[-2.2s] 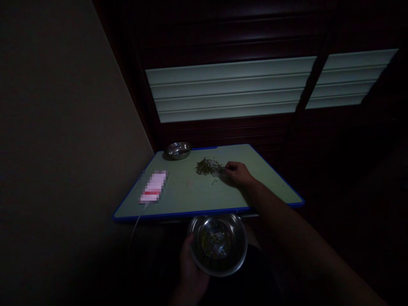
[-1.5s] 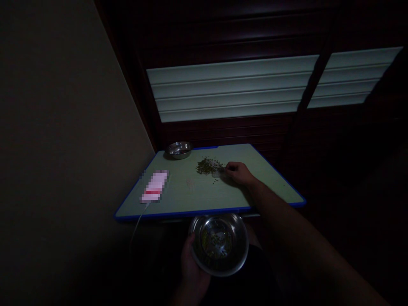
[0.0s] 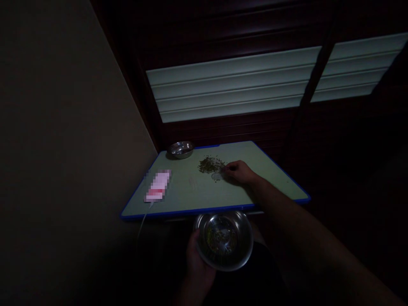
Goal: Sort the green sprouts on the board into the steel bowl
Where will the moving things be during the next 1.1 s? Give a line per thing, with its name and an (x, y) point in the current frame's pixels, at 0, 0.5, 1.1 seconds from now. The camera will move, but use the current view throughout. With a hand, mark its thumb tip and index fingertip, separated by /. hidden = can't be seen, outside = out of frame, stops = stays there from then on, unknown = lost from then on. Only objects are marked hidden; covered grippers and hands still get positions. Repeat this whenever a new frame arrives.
clear plastic scraper: (218, 173) (216, 180) (216, 194)
small bunch of green sprouts: (216, 179) (215, 186) (217, 201)
right hand: (225, 173)/(223, 173) (223, 180)/(218, 174) (222, 193)/(217, 187)

